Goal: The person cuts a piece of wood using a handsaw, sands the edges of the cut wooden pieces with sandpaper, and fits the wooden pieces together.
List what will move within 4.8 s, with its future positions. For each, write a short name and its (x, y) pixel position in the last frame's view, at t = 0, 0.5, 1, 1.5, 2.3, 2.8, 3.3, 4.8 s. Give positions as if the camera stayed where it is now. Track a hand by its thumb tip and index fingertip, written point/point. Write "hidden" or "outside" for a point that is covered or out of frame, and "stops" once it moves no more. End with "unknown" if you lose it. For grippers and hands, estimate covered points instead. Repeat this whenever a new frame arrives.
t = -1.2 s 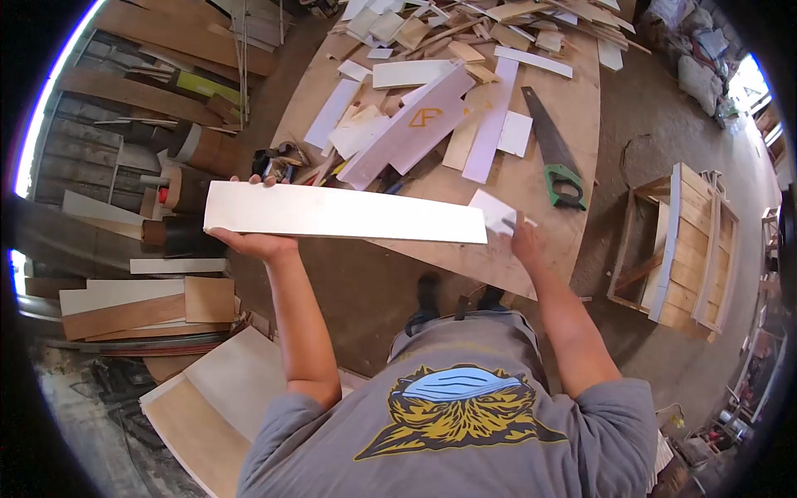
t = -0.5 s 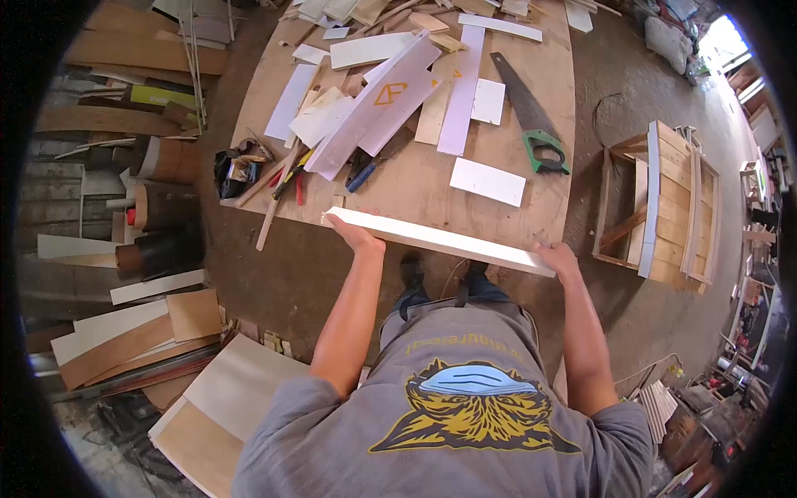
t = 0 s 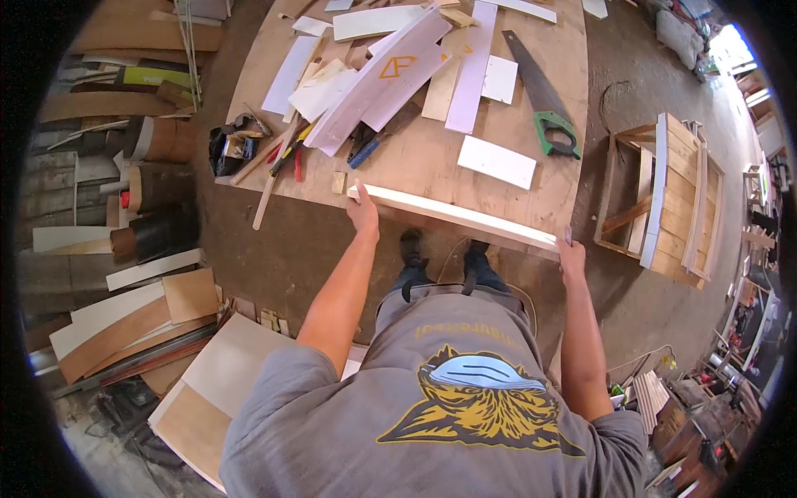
long white board: (455, 219) (451, 216) (448, 220) (446, 211) (441, 208) (443, 207) (450, 213) (450, 213)
pale pink joined boards with orange logo: (379, 78) (379, 78) (379, 78) (379, 78) (379, 78) (379, 78) (400, 69) (246, 145)
small piece of sandpaper: (567, 234) (558, 234) (561, 236) (559, 233) (543, 228) (472, 215) (462, 153) (443, 144)
left hand: (359, 183)/(355, 193) (357, 176)/(344, 184) (350, 185)/(343, 190) (349, 192)/(345, 191) (358, 193)/(343, 185) (325, 158)/(308, 145) (360, 96)/(345, 91) (220, 169)/(226, 171)
right hand: (558, 238)/(559, 244) (551, 232)/(553, 242) (552, 232)/(549, 242) (552, 230)/(554, 226) (534, 232)/(541, 226) (464, 214)/(472, 212) (459, 157)/(463, 145) (262, 149)/(259, 125)

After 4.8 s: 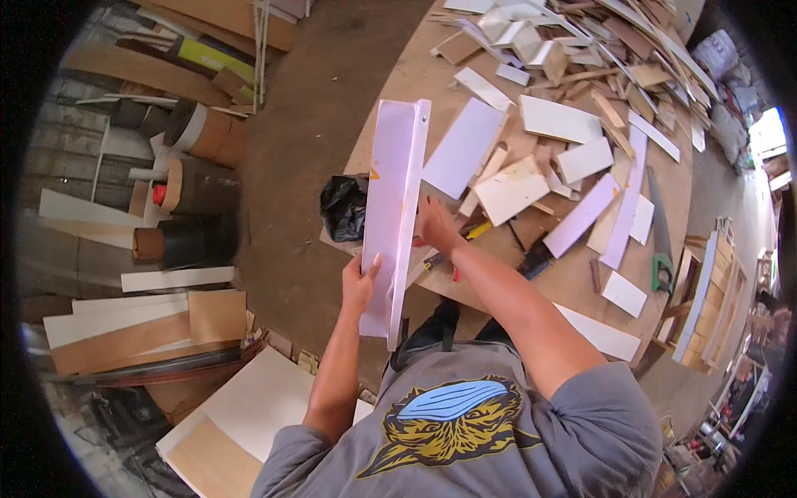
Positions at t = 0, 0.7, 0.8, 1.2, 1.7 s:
pale pink joined boards with orange logo: (394, 218) (416, 227) (435, 223) (525, 249) (561, 301)
long screwdriver with dark handle: hidden (476, 192) (521, 198) (663, 237) (670, 320)
left hand: (380, 257)/(379, 256) (387, 262)/(391, 264) (408, 263)/(414, 266) (507, 280)/(511, 286) (561, 306)/(547, 301)
right hand: (415, 230)/(418, 199) (464, 210)/(464, 218) (500, 210)/(495, 217) (653, 242)/(653, 219) (661, 316)/(655, 315)

